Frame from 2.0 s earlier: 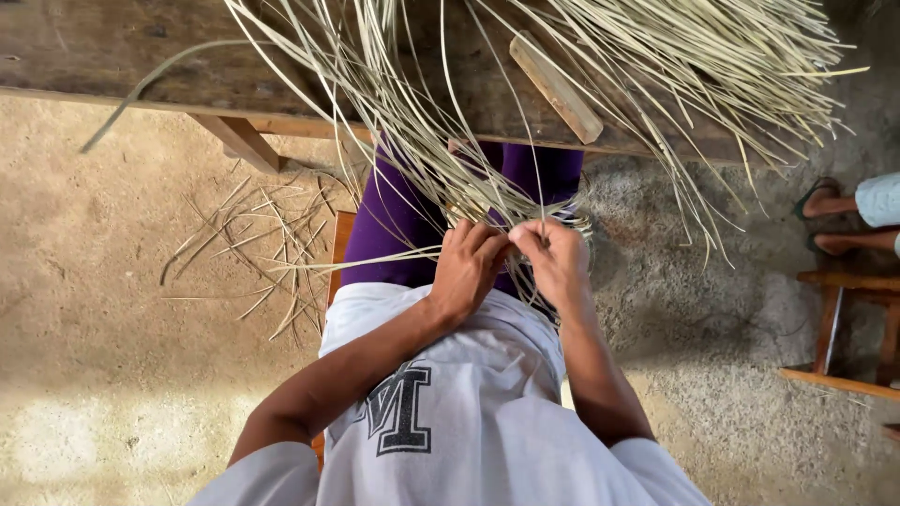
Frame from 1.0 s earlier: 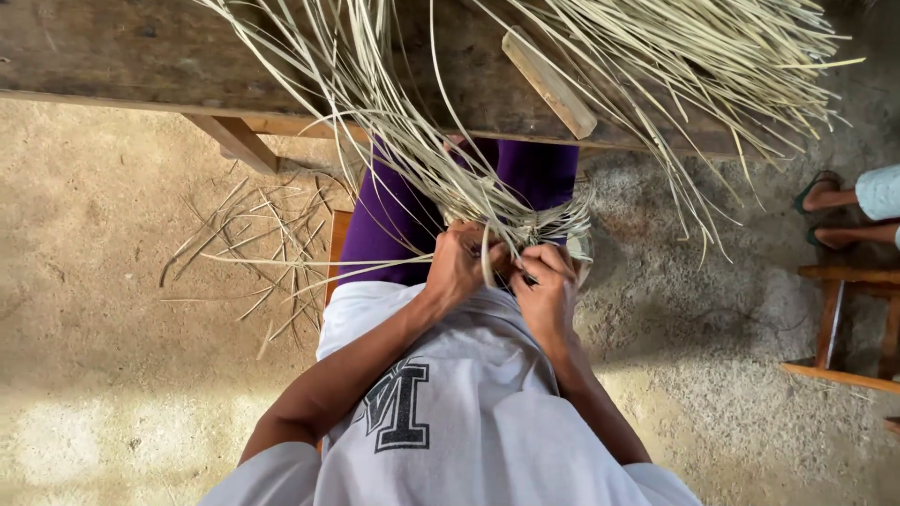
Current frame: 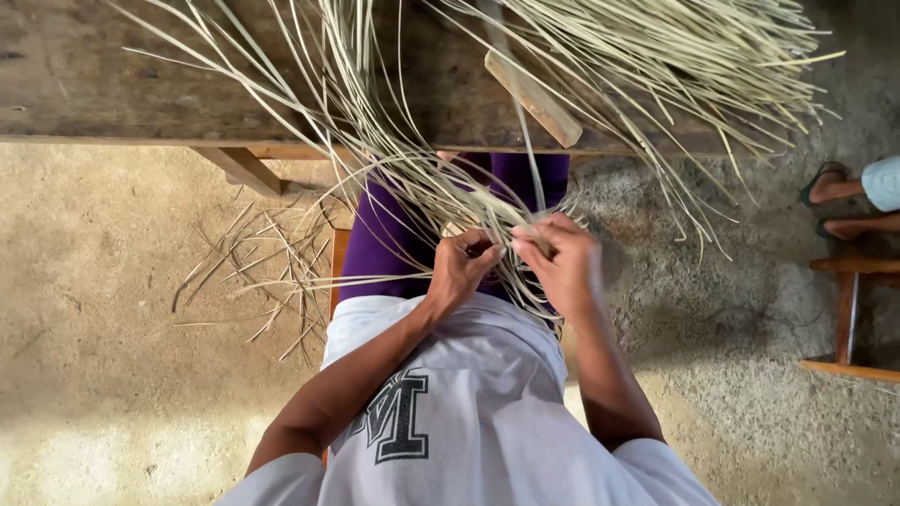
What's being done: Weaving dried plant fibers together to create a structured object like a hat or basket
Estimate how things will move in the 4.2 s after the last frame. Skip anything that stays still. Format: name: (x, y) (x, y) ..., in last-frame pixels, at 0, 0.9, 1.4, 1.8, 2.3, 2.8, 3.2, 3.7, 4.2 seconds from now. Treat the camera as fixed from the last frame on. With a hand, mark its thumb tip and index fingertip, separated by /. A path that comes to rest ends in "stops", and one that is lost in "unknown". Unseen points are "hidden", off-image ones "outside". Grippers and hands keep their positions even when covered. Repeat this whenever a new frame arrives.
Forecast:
partly woven straw piece with long loose strands: (502, 233) (506, 242) (510, 246) (507, 250) (502, 248) (503, 242) (504, 243) (511, 247) (507, 254)
left hand: (499, 247)/(497, 254) (504, 246)/(502, 262) (505, 255)/(485, 273) (504, 256)/(495, 260) (503, 260)/(503, 262) (501, 258)/(490, 264) (505, 261)/(491, 272) (512, 255)/(511, 268) (508, 257)/(505, 272)
right hand: (515, 241)/(515, 231) (506, 262)/(508, 261) (533, 281)/(530, 277) (517, 279)/(515, 300) (512, 246)/(513, 249) (514, 245)/(523, 250) (493, 257)/(503, 251) (513, 243)/(507, 230) (511, 286)/(514, 278)

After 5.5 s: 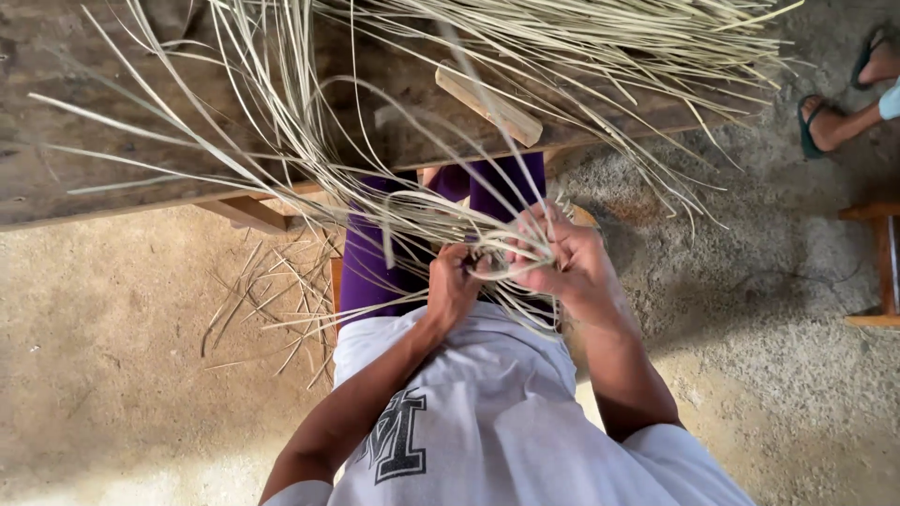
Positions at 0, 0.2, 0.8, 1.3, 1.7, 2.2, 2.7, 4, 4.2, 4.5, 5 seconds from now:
left hand: (488, 246)/(467, 276) (493, 256)/(474, 274) (479, 260)/(480, 262) (437, 248)/(446, 251) (482, 252)/(477, 255) (491, 260)/(478, 273) (495, 265)/(482, 274) (498, 266)/(475, 249) (469, 245)/(467, 239) (348, 143)/(345, 135) (362, 184)/(351, 182)
right hand: (517, 278)/(518, 268) (494, 257)/(499, 253) (496, 252)/(527, 261) (507, 310)/(511, 301) (508, 269)/(523, 278) (515, 274)/(527, 291) (507, 277)/(507, 288) (486, 302)/(491, 284) (485, 299)/(496, 297) (543, 320)/(537, 294) (573, 353)/(595, 365)

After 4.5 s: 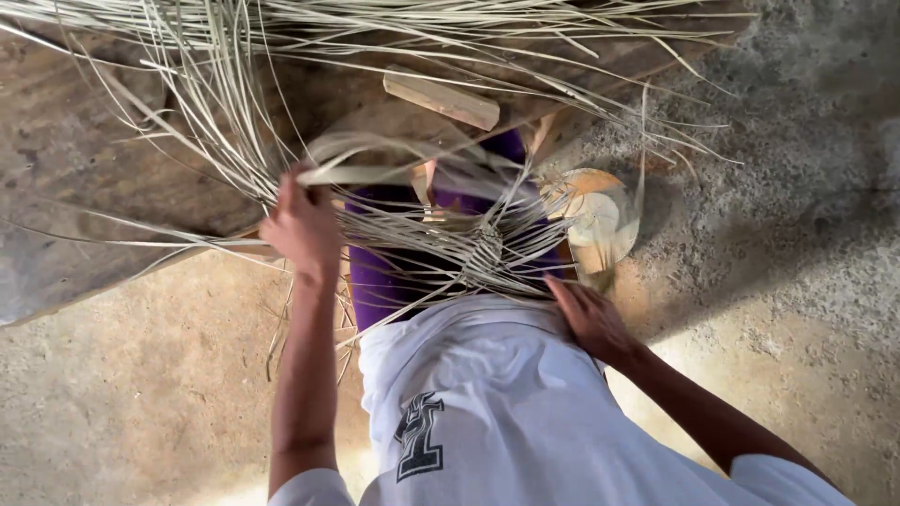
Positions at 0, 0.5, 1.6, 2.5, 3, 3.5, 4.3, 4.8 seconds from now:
left hand: (315, 173)/(308, 167) (330, 211)/(318, 211) (486, 248)/(488, 268) (470, 247)/(469, 259) (470, 242)/(471, 245) (443, 208)/(440, 228) (260, 282)/(259, 277) (467, 265)/(451, 266)
right hand: (553, 303)/(540, 278) (577, 334)/(605, 342) (488, 271)/(487, 267) (473, 258)/(478, 261) (327, 496)/(318, 495) (478, 295)/(496, 297) (491, 278)/(508, 298) (493, 286)/(506, 296)

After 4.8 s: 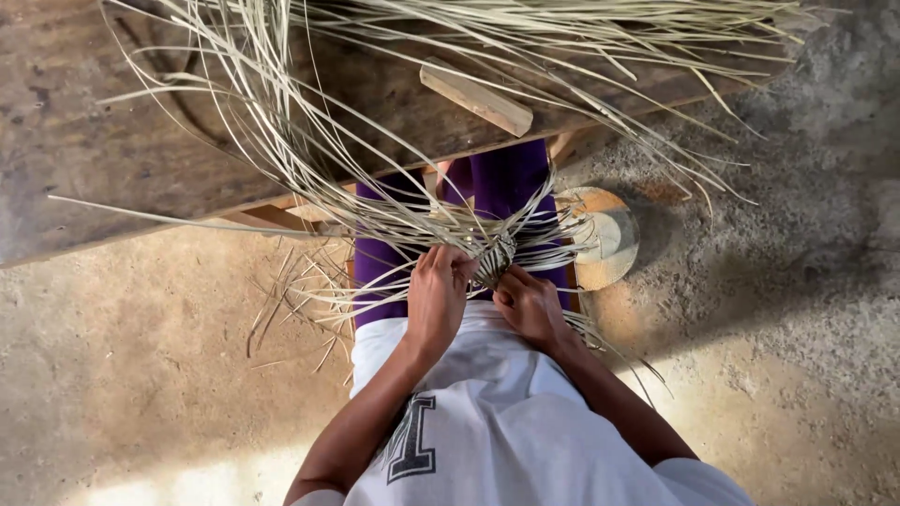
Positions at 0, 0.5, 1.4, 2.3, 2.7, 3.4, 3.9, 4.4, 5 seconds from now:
partly woven straw piece with long loose strands: (492, 257) (494, 254) (489, 259) (485, 260) (479, 262) (477, 257) (466, 260) (472, 259) (486, 265)
left hand: (479, 265)/(463, 264) (469, 260)/(464, 265) (465, 264)/(469, 269) (462, 270)/(471, 268) (463, 270)/(469, 266) (466, 272)/(469, 271) (470, 270)/(470, 271) (468, 273)/(470, 280) (472, 269)/(475, 282)
right hand: (500, 289)/(512, 301) (495, 292)/(508, 299) (489, 298)/(507, 298) (481, 285)/(474, 297) (502, 285)/(497, 285) (485, 285)/(482, 284) (464, 263)/(467, 264) (478, 283)/(481, 277) (502, 288)/(501, 283)

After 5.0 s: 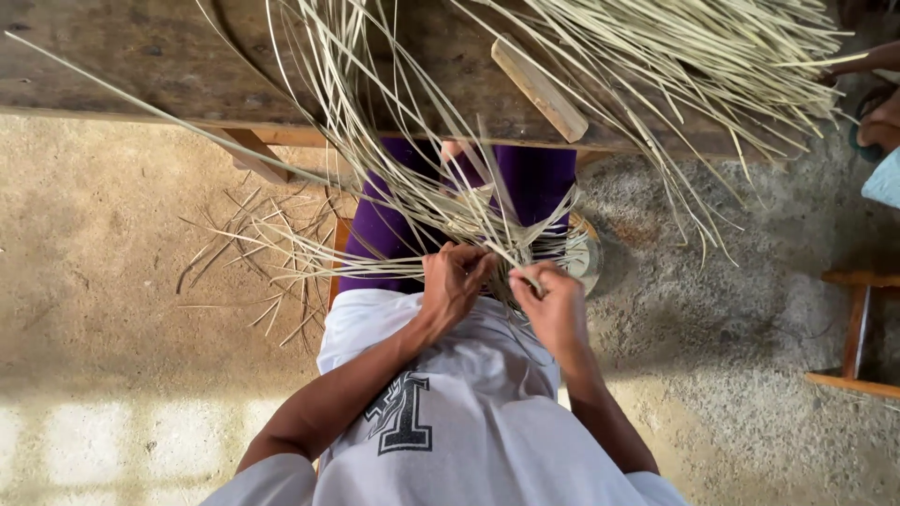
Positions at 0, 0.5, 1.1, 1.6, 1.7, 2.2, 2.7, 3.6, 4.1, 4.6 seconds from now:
right hand: (518, 282)/(517, 277) (515, 293)/(511, 299) (530, 268)/(530, 260) (508, 286)/(521, 294) (508, 290)/(515, 289) (511, 283)/(506, 295) (534, 266)/(537, 267) (541, 300)/(544, 297) (512, 284)/(515, 290) (536, 262)/(539, 257)

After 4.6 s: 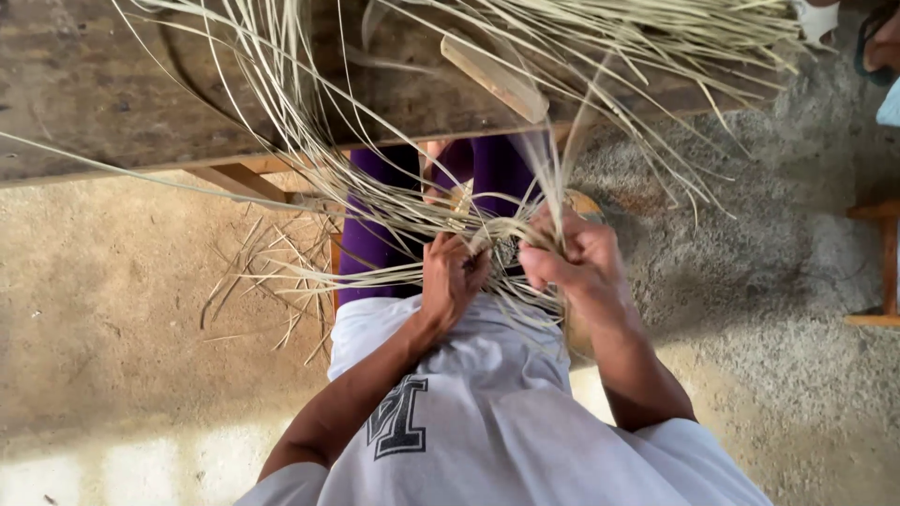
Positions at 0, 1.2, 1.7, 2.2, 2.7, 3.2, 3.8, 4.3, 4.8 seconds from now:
left hand: (488, 259)/(477, 270) (499, 260)/(484, 270) (493, 256)/(482, 258) (493, 256)/(477, 257) (490, 260)/(488, 242) (285, 82)/(285, 87) (464, 270)/(458, 251) (468, 262)/(469, 258) (493, 246)/(484, 266)
right hand: (510, 250)/(514, 244) (500, 249)/(498, 252) (493, 238)/(520, 254) (522, 283)/(579, 253) (481, 306)/(506, 298) (535, 328)/(544, 338) (495, 285)/(511, 289) (483, 277)/(493, 286) (493, 275)/(498, 273)

